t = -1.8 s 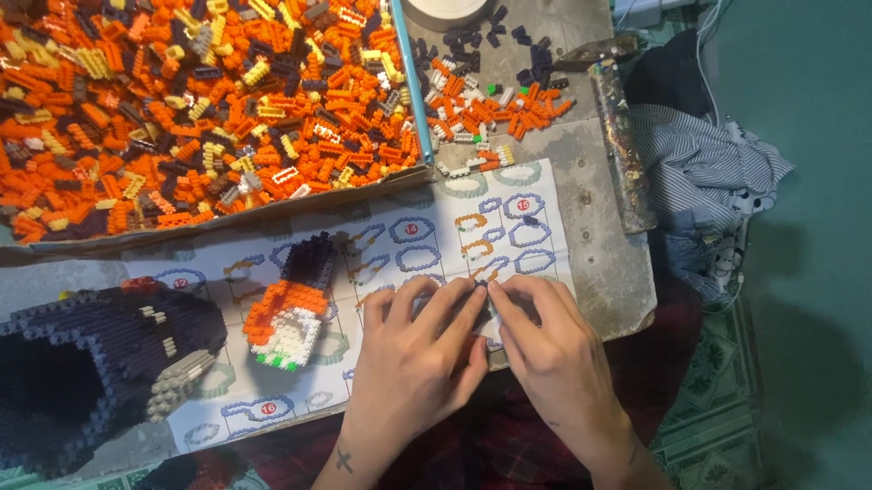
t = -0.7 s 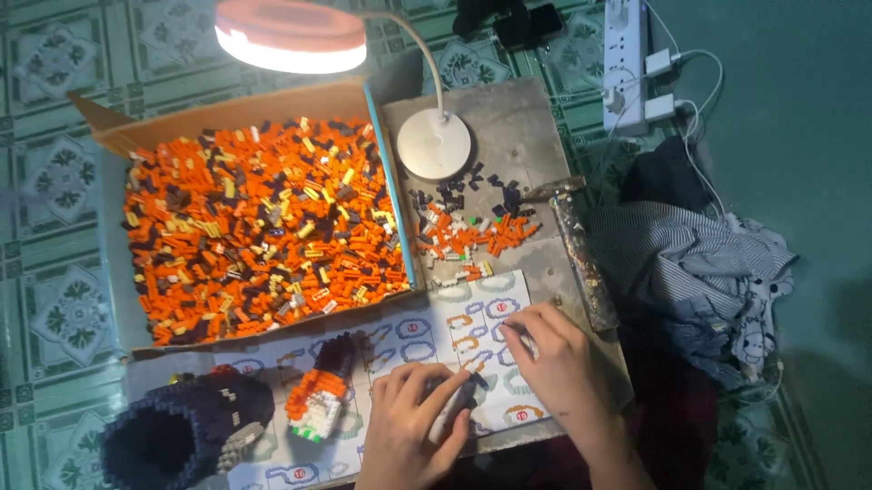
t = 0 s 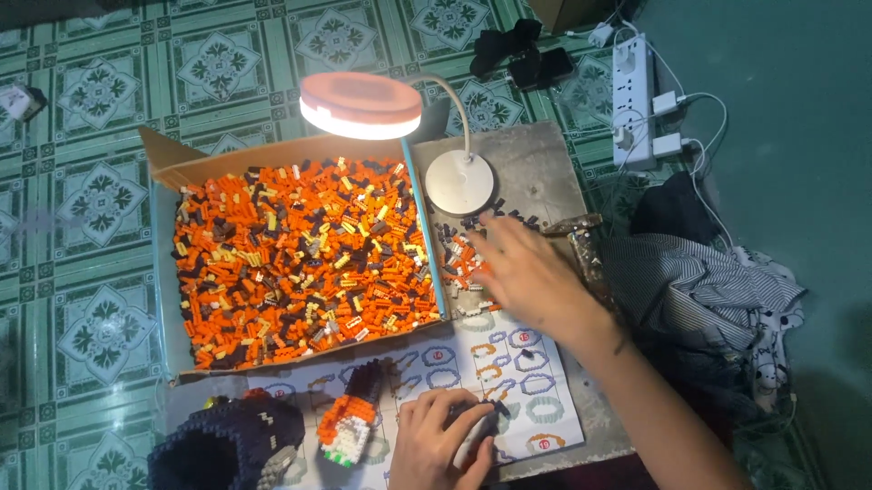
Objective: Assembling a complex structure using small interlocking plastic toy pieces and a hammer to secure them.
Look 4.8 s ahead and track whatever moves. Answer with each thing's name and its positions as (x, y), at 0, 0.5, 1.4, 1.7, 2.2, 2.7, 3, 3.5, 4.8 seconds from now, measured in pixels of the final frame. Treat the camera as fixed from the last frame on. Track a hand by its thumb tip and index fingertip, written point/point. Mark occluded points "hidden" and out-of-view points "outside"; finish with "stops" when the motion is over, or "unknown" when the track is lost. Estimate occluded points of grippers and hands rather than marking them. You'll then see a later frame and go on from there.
navy, orange, white and green brick ring: (482, 423) (479, 418) (472, 410) (470, 417) (472, 423) (473, 444) (468, 446) (469, 446) (467, 422)
small navy brick: (527, 354) (527, 354) hidden hidden (550, 348) (526, 239) hidden hidden (566, 417)
left hand: (488, 447)/(491, 412) (486, 442)/(489, 412) (485, 428)/(479, 420) (482, 432)/(477, 422) (483, 444)/(476, 425) (485, 457)/(480, 449) (482, 458)/(478, 452) (482, 454)/(477, 449) (474, 439)/(472, 428)
right hand: (476, 273)/(471, 230) (524, 292)/(515, 267) (526, 345)/(519, 326) (537, 362)/(531, 347) (542, 353)/(539, 339) (516, 256)/(511, 252) (492, 219)/(482, 215) (486, 233)/(481, 231) (579, 433)/(574, 419)

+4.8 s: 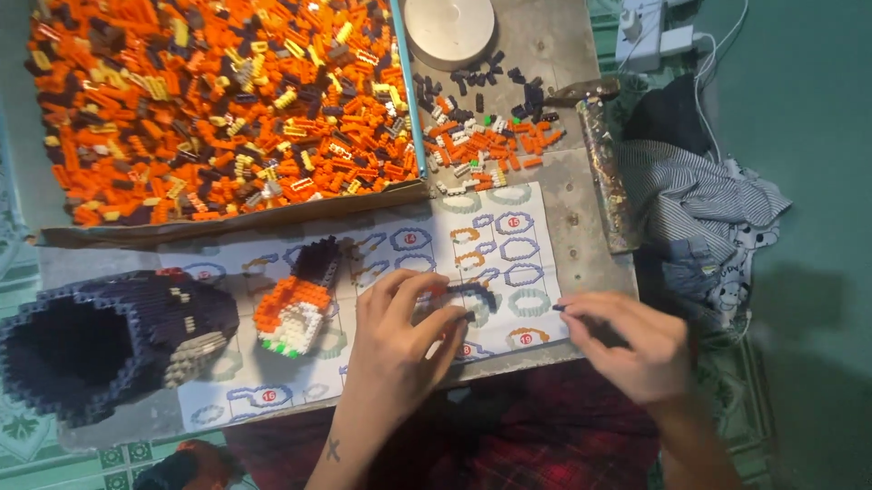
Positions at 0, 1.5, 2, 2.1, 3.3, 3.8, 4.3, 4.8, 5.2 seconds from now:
small navy brick: (559, 308) (478, 319) (478, 320) (478, 320) hidden hidden hidden hidden hidden
right hand: (572, 324)/(572, 308) (492, 333)/(489, 322) (493, 328)/(489, 321) (493, 328)/(490, 322) (492, 341)/(477, 314) (525, 331)/(511, 312) (513, 330)/(507, 312) (547, 228)/(542, 216) (513, 134)/(510, 123)

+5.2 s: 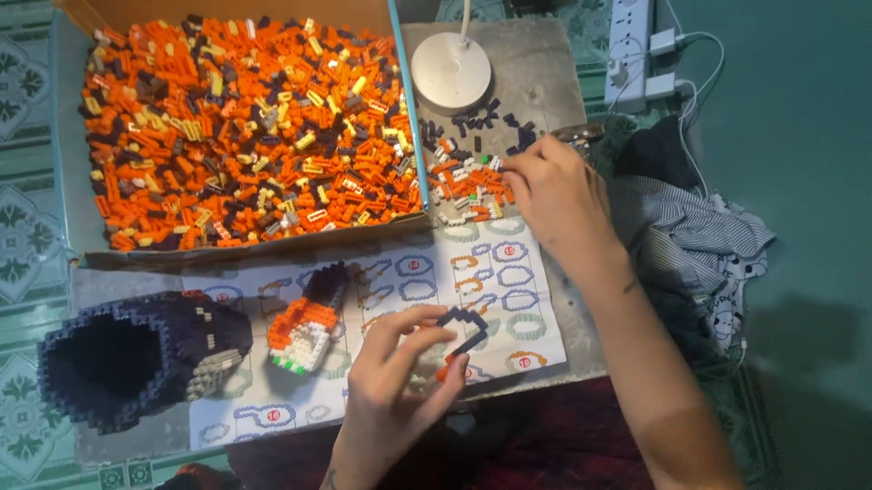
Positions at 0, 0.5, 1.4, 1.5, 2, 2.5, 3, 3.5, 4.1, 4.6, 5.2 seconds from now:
navy, orange, white and green brick ring: (444, 343) (462, 375) (468, 371) (468, 372) (469, 380) (468, 378) (460, 368) (468, 367) (464, 329) (458, 322) (451, 348)
small navy brick: hidden hidden (527, 348) (515, 346) (491, 345) (487, 345) (478, 336) (491, 351) hidden hidden hidden
left hand: (465, 366)/(453, 336) (473, 393)/(460, 330) (480, 361)/(477, 329) (480, 362)/(478, 328) (476, 367)/(479, 338) (475, 369)/(480, 341) (472, 343)/(482, 331) (482, 367)/(485, 331) (480, 333)/(476, 303) (478, 334)/(470, 297) (289, 341)/(305, 308)
right hand: (513, 175)/(509, 165) (530, 216)/(525, 199) (534, 360)/(532, 339) (524, 358)/(520, 338) (505, 358)/(499, 339) (499, 361)/(493, 337) (489, 347)/(486, 337) (498, 370)/(497, 346) (522, 348)/(521, 336) (524, 351)/(520, 333) (498, 350)/(493, 324)

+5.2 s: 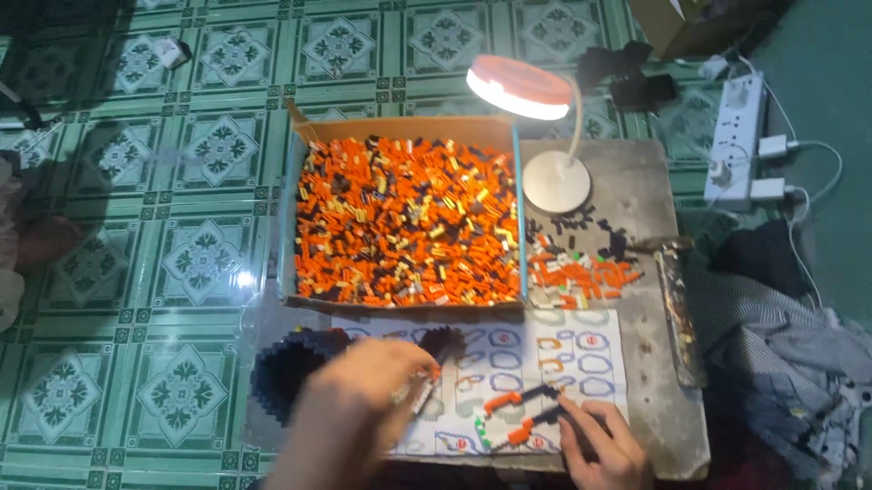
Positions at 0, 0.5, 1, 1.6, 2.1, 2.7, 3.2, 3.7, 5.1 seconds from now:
navy, orange, white and green brick ring: (522, 416) (522, 416) (522, 416) (522, 416) (522, 416) (522, 416) (522, 416) (522, 416) (548, 420)
left hand: (414, 391)/(428, 371) (434, 200)/(445, 188) (399, 192)/(413, 165) (384, 252)/(390, 241) (403, 261)/(399, 248) (400, 267)/(394, 269) (415, 243)/(402, 255) (424, 241)/(430, 239) (558, 411)/(565, 399)
right hand: (566, 430)/(563, 405) (573, 440)/(571, 432) (580, 445)/(576, 438) (585, 437)/(584, 429) (584, 440)/(585, 431) (580, 437)/(580, 425) (576, 440)/(576, 425) (577, 420)/(573, 405) (597, 433)/(604, 428)

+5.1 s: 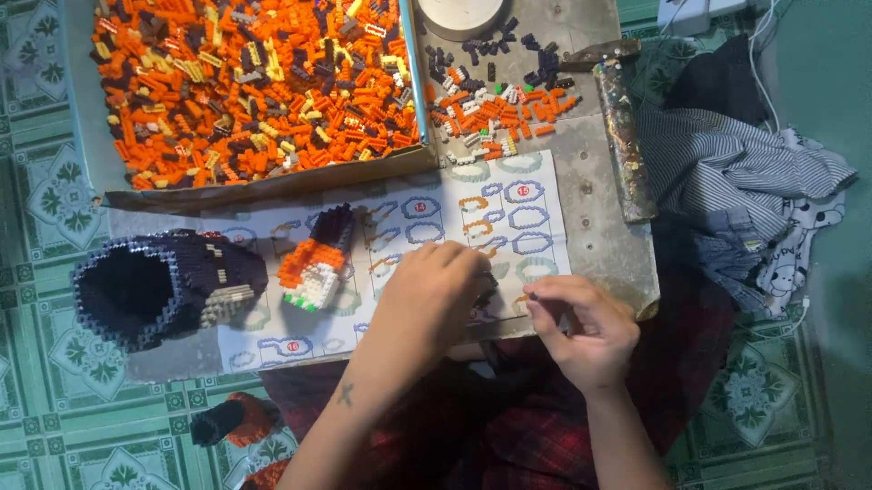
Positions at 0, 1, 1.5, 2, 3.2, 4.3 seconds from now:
navy, orange, white and green brick ring: (480, 297) (478, 338) (484, 350) (487, 353) (515, 366) (501, 364)
left hand: (480, 283)/(487, 268) (459, 345)/(466, 318) (465, 368)/(475, 334) (472, 373)/(473, 341) (468, 368)/(478, 342) (471, 365)/(480, 343)
right hand: (524, 299)/(530, 292) (483, 336)/(485, 338) (474, 351)/(481, 349) (482, 352)/(485, 356) (494, 363)/(501, 322) (499, 371)/(500, 345)

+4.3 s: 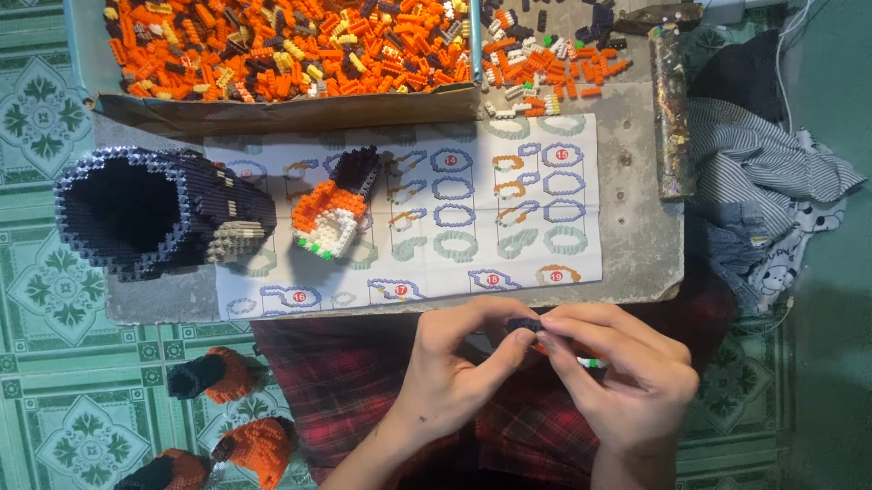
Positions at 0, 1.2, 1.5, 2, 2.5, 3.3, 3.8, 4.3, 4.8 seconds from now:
navy, orange, white and green brick ring: (552, 343) (522, 274) (515, 258) (502, 269) (562, 265) (565, 263) (569, 266) (576, 284) (526, 327)
orange, white and navy hollow brick assembly: (334, 208) (334, 208) (334, 208) (333, 203) (382, 253) (421, 253) (411, 253) (404, 267) (459, 308)
left hand: (527, 341)/(536, 318) (538, 256)/(539, 200) (461, 282)/(478, 238) (366, 266)/(337, 232) (391, 295)/(349, 236) (414, 295)/(388, 220) (405, 297)/(381, 227) (409, 309)/(385, 234) (450, 352)/(445, 261)
right hand: (544, 351)/(552, 322) (572, 275)/(570, 257) (563, 280)/(561, 256) (507, 306)/(480, 256) (543, 299)/(545, 246) (549, 295)/(544, 247) (551, 291)/(545, 253) (557, 304)/(555, 267) (504, 348)/(505, 308)

